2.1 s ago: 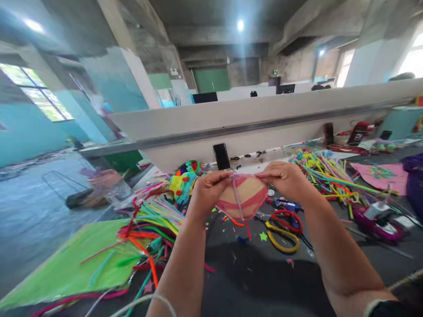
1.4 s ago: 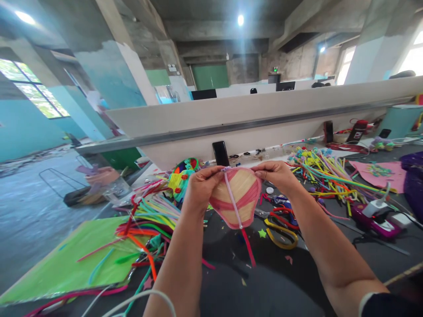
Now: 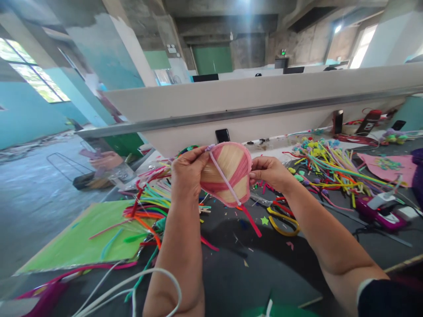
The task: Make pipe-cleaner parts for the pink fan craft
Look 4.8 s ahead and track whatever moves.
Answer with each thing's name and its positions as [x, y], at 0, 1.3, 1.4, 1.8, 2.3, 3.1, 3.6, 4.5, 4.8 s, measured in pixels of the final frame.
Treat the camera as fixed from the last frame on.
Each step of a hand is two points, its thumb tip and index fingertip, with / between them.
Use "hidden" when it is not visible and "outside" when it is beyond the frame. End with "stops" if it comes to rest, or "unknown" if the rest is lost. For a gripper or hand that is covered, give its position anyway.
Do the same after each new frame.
pink and cream woven fan with pipe-cleaner trim: [226, 174] [246, 195] [247, 198] [248, 198] [249, 198] [262, 205] [263, 201] [277, 214] [277, 216]
left hand: [211, 152]/[208, 147] [232, 162]/[232, 156] [233, 163]/[234, 158] [237, 164]/[239, 158] [230, 161]/[235, 154] [249, 171]/[251, 169] [253, 166]/[258, 165] [252, 175]/[259, 172] [251, 179]/[261, 174]
right hand: [249, 175]/[247, 171] [271, 215]/[249, 154] [273, 219]/[252, 155] [274, 218]/[252, 156] [280, 218]/[258, 155] [275, 227]/[274, 183] [274, 223]/[279, 184] [295, 242]/[299, 188] [297, 243]/[297, 186]

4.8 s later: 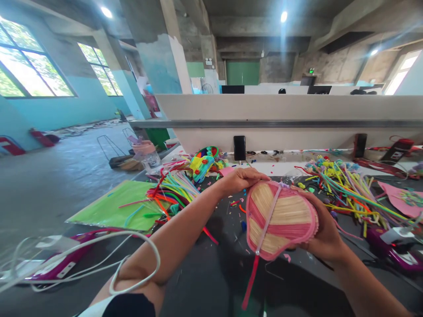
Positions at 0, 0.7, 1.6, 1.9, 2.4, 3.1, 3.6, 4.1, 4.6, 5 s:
pink and cream woven fan with pipe-cleaner trim: [278, 219] [281, 217] [284, 214] [289, 210] [290, 207] [289, 204] [288, 205] [293, 212] [296, 219] [297, 225]
left hand: [260, 182]/[270, 180] [256, 187]/[266, 180] [255, 195]/[262, 183] [258, 199]/[262, 190] [260, 210]/[257, 210] [261, 218]/[263, 215] [260, 223]/[263, 214] [253, 215]/[255, 210] [251, 211]/[254, 207] [249, 211]/[252, 207]
right hand: [293, 246]/[300, 195] [297, 247]/[302, 194] [299, 239]/[306, 188] [299, 236]/[312, 185] [297, 231]/[312, 187] [293, 231]/[309, 187] [295, 232]/[310, 187] [301, 241]/[318, 196] [309, 252]/[322, 198] [315, 257]/[321, 200]

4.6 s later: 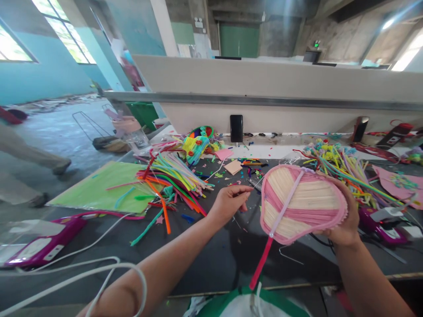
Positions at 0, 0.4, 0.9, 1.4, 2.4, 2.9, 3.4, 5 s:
pink and cream woven fan with pipe-cleaner trim: [299, 202] [300, 208] [300, 214] [298, 213] hidden hidden [296, 200] hidden
left hand: [250, 193]/[253, 190] [248, 193]/[251, 189] [244, 192]/[247, 189] [243, 200]/[247, 198] [255, 209]/[264, 197] [257, 212]/[264, 204] [254, 211]/[261, 202] [248, 195]/[251, 188]
right hand: [311, 233]/[329, 181] [317, 238]/[329, 183] [323, 247]/[328, 186] [318, 241]/[324, 183] unknown

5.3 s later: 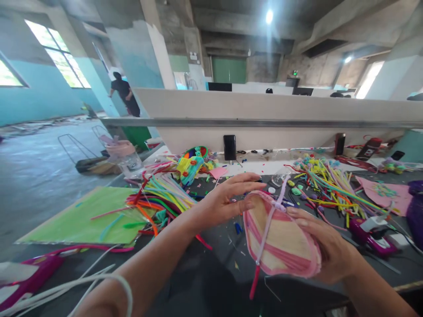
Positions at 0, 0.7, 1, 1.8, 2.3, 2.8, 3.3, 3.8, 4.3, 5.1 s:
pink and cream woven fan with pipe-cleaner trim: [280, 236] [270, 240] [264, 230] [251, 189] [248, 188] [250, 191] [256, 198] [260, 198] [261, 194] [258, 197]
left hand: [254, 207]/[268, 188] [260, 202]/[270, 195] [261, 193]/[265, 191] [245, 166]/[248, 161] [243, 161]/[247, 162] [241, 166]/[247, 162] [246, 175]/[243, 161] [244, 172]/[245, 171] [244, 172]/[246, 171] [248, 173]/[255, 168]
right hand: [298, 267]/[300, 225] [291, 268]/[291, 216] [286, 261]/[280, 196] [259, 162]/[255, 162] [259, 164]/[253, 159] [264, 174]/[258, 160] [275, 171]/[266, 165] [278, 171]/[271, 166] [278, 173]/[270, 169] [272, 175]/[263, 169]

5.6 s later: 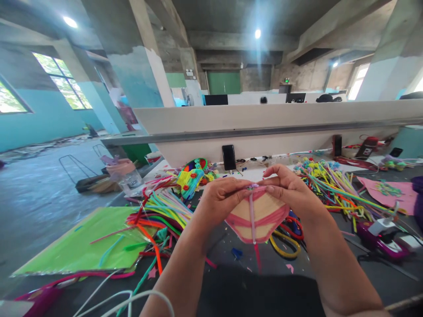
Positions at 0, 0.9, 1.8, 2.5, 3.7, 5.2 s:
pink and cream woven fan with pipe-cleaner trim: [256, 213] [254, 216] [258, 218] [257, 222] [279, 203] [279, 191]
left hand: [252, 192]/[257, 185] [243, 188]/[248, 180] [253, 193]/[256, 182] [252, 193]/[254, 191] [248, 186]/[256, 181] [250, 189]/[248, 186]
right hand: [267, 187]/[265, 177] [275, 189]/[267, 185] [266, 191]/[255, 174] [262, 197]/[252, 189] [295, 174]/[293, 167] [293, 166]/[292, 159]

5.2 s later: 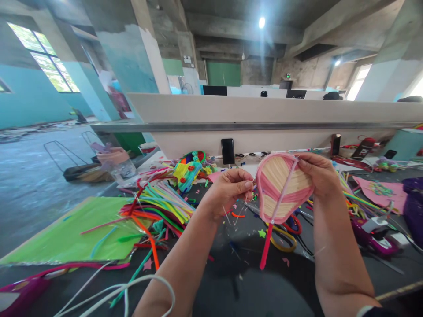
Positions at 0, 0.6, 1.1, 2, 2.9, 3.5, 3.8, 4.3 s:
pink and cream woven fan with pipe-cleaner trim: [282, 188] [283, 184] [282, 182] [282, 181] [283, 177] [282, 175] [284, 174] [287, 175]
left hand: [254, 184]/[251, 181] [257, 179]/[254, 180] [258, 179]/[255, 180] [261, 185]/[252, 183] [263, 188]/[256, 186] [261, 183]/[260, 184] [263, 185]/[262, 183] [266, 186]/[261, 184]
right hand: [297, 163]/[296, 156] [300, 161]/[299, 154] [299, 160]/[299, 154] [297, 159]/[298, 153] [301, 158]/[299, 153] [297, 157]/[295, 153] [298, 156]/[296, 152] [305, 157]/[304, 152]

